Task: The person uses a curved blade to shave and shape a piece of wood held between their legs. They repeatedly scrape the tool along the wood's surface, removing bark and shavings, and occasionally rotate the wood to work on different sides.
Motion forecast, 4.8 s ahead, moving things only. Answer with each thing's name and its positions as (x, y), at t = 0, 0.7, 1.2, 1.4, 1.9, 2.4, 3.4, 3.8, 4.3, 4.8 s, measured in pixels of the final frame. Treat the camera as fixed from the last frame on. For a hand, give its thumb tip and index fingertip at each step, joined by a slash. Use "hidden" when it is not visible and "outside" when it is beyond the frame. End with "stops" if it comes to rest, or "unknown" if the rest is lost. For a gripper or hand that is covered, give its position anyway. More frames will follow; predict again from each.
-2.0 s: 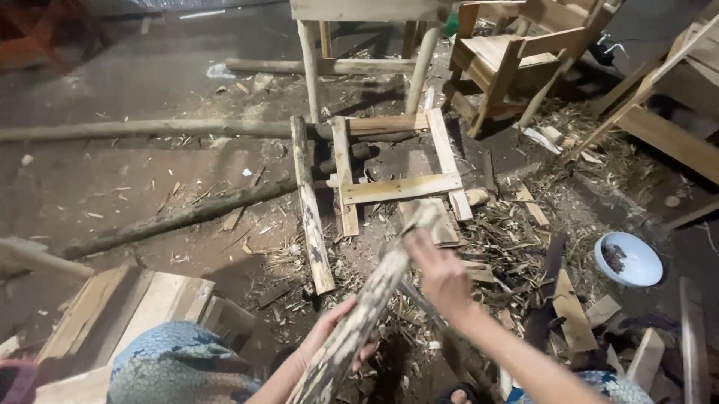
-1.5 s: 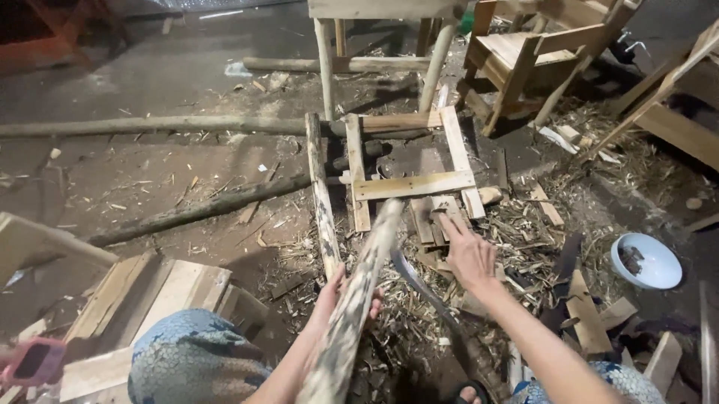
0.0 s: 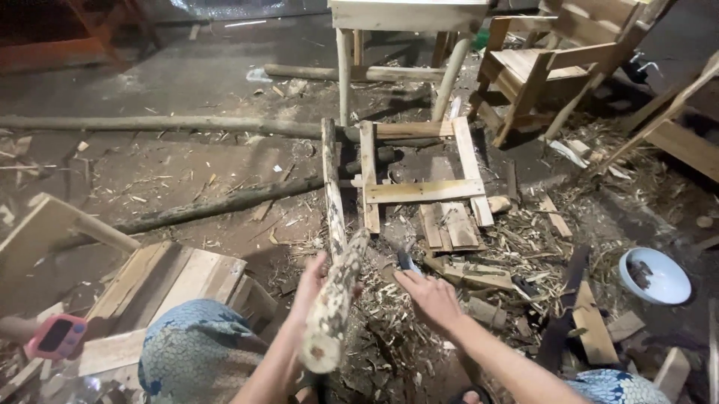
partly debarked wooden log: (336, 297) (320, 208) (317, 241) (314, 238) (306, 219) (314, 223) (321, 209) (308, 209) (306, 216) (298, 216)
curved sickle blade: (412, 268) (412, 268) (412, 268) (412, 268) (412, 268) (412, 268) (412, 268) (430, 279) (399, 252) (339, 214)
dark red sandpaper piece: hidden hidden (367, 265) (325, 239) hidden hidden (450, 215) (445, 220) stops
left hand: (330, 251)/(354, 260) (330, 194)/(288, 159) (259, 198)/(282, 215) (259, 207)/(280, 214) (222, 177)/(256, 182) (231, 180)/(268, 189) (225, 177)/(260, 182) (236, 176)/(254, 182) (231, 194)/(235, 188) (216, 200)/(246, 185)
right hand: (419, 281)/(397, 269) (444, 296)/(429, 282) (361, 249)/(352, 225) (335, 273)/(314, 222) (344, 240)/(341, 210) (357, 249)/(350, 220) (457, 222)/(466, 224) (435, 307)/(443, 307) (396, 281)/(396, 270) (362, 280)/(360, 260)

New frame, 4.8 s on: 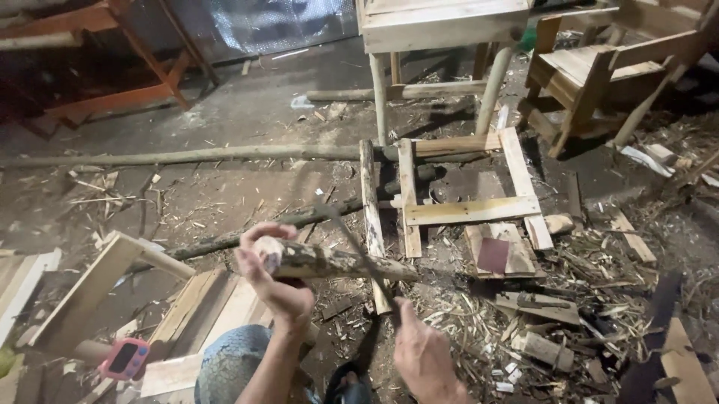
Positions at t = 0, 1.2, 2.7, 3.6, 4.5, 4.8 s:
partly debarked wooden log: (328, 264) (179, 236) (335, 316) (356, 327) stops
curved sickle blade: (368, 264) (400, 252) (391, 260) (407, 276) (410, 270) (410, 267)
left hand: (247, 253)/(277, 233) (263, 228)/(257, 218) (310, 335)/(340, 310) (349, 346)/(366, 303) (354, 344)/(367, 302) (351, 350)/(368, 304)
right hand: (402, 320)/(399, 299) (406, 304)/(407, 289) (409, 297)/(409, 280) (447, 307)/(446, 313) (450, 299)/(451, 308) (454, 301)/(449, 301)

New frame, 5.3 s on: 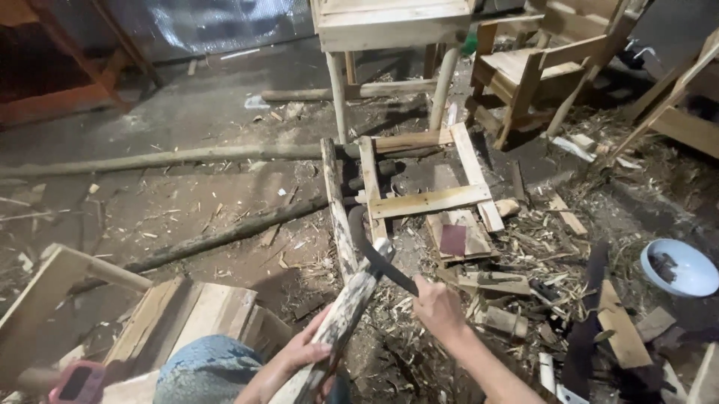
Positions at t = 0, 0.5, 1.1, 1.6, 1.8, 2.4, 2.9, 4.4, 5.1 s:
partly debarked wooden log: (335, 325) (333, 325) (334, 330) (328, 334) (329, 332) (327, 333) (332, 338) (323, 343) (306, 340)
curved sickle blade: (380, 263) (369, 269) (385, 259) (367, 289) (378, 270) (378, 265) (412, 241) (384, 261) (358, 286)
left hand: (326, 349)/(337, 305) (324, 351)/(333, 308) (325, 360)/(334, 308) (327, 355)/(330, 303) (326, 360)/(331, 305) (329, 354)/(330, 302) (311, 379)/(327, 319) (322, 355)/(328, 320) (320, 284)/(342, 296)
right hand: (415, 288)/(415, 290) (415, 291)/(410, 283) (424, 282)/(421, 278) (411, 305)/(411, 309) (418, 294)/(416, 292) (414, 286)/(415, 290) (434, 267)/(436, 262) (419, 284)/(423, 291) (404, 310)/(400, 307)

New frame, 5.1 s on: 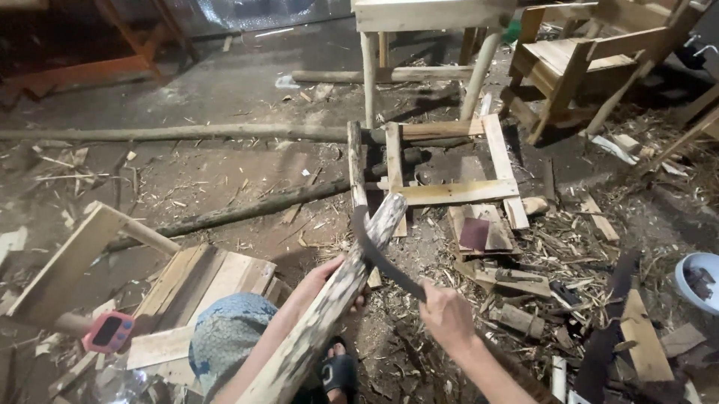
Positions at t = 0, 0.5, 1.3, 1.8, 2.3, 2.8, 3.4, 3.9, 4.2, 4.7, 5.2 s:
partly debarked wooden log: (328, 309) (328, 306) (333, 310) (332, 309) (337, 309) (339, 303) (335, 300) (338, 301) (333, 308) (312, 312) (315, 302)
curved sickle blade: (382, 264) (358, 280) (373, 265) (364, 271) (371, 269) (384, 253) (380, 253) (390, 248) (421, 231) (387, 248) (331, 317)
left hand: (345, 257)/(366, 271) (349, 263)/(358, 262) (350, 261)/(367, 268) (352, 270)/(363, 262) (352, 261)/(368, 267) (342, 261)/(360, 267) (339, 258)/(357, 267) (348, 268)/(369, 278) (343, 271)/(365, 278) (336, 246)/(358, 261) (331, 240)/(352, 244)
right hand: (426, 292)/(422, 289) (410, 294)/(406, 288) (414, 285)/(413, 277) (415, 297)/(409, 288) (420, 288)/(414, 280) (425, 285)/(420, 269) (423, 284)/(421, 274) (426, 275)/(424, 264) (452, 266)/(448, 253) (422, 283)/(423, 272) (390, 329)/(390, 326)

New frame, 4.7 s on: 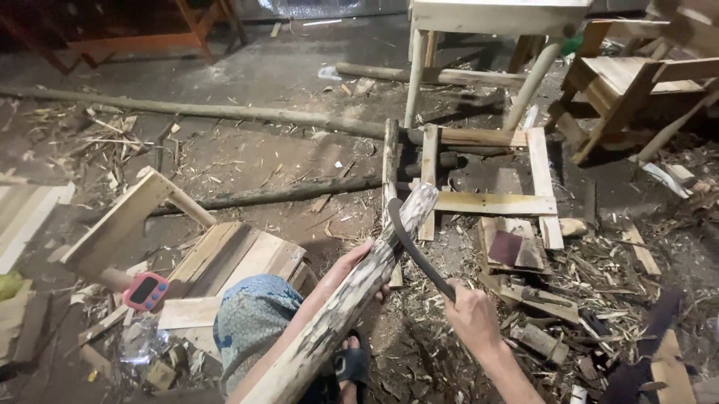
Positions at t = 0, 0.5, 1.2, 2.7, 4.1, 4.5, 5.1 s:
partly debarked wooden log: (340, 306) (340, 296) (354, 299) (359, 316) (391, 327) (386, 342) (385, 343)
curved sickle blade: (416, 254) (354, 313) (385, 284) (450, 259) (413, 310) (421, 313) (425, 315)
left hand: (372, 245)/(391, 262) (363, 238)/(383, 244) (369, 263)/(380, 245) (387, 268)/(407, 281) (399, 315)/(410, 292) (406, 303)/(418, 319) (406, 304)/(416, 322)
right hand: (447, 293)/(449, 283) (411, 335)/(412, 332) (433, 313)/(430, 309) (463, 282)/(469, 269) (441, 326)/(436, 346) (441, 329)/(439, 349) (443, 332)/(442, 347)

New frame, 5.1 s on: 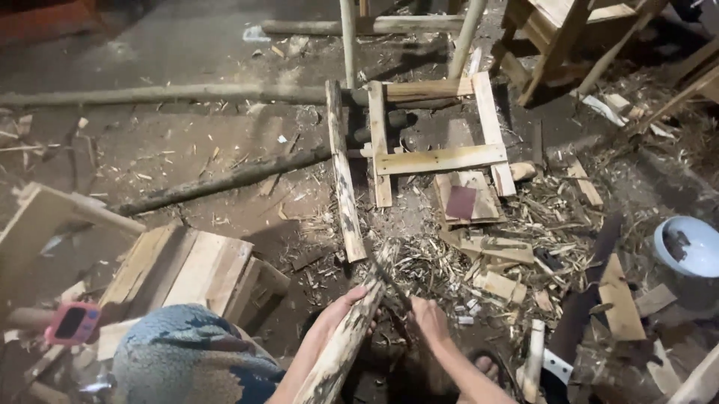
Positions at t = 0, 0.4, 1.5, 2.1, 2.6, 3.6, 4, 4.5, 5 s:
partly debarked wooden log: (348, 331) (351, 324) (350, 317) (349, 322) (350, 314) (348, 315) (351, 316) (355, 322) (349, 323)
curved sickle blade: (392, 286) (393, 284) (394, 271) (391, 265) (391, 265) (386, 281) (375, 282) (397, 279) (402, 273)
left hand: (365, 288)/(378, 303) (364, 288)/(378, 291) (350, 318)/(365, 315) (368, 285)/(382, 293) (364, 279)/(379, 289) (362, 283)/(377, 285) (370, 292)/(363, 276) (373, 296)/(368, 277) (359, 302)/(375, 286)
right hand: (411, 301)/(412, 315) (416, 297)/(408, 307) (408, 288)/(404, 288) (410, 286)/(407, 294) (404, 279)/(406, 293) (402, 293)/(399, 302) (398, 303)/(398, 303) (416, 301)/(413, 291) (419, 285)/(413, 295)

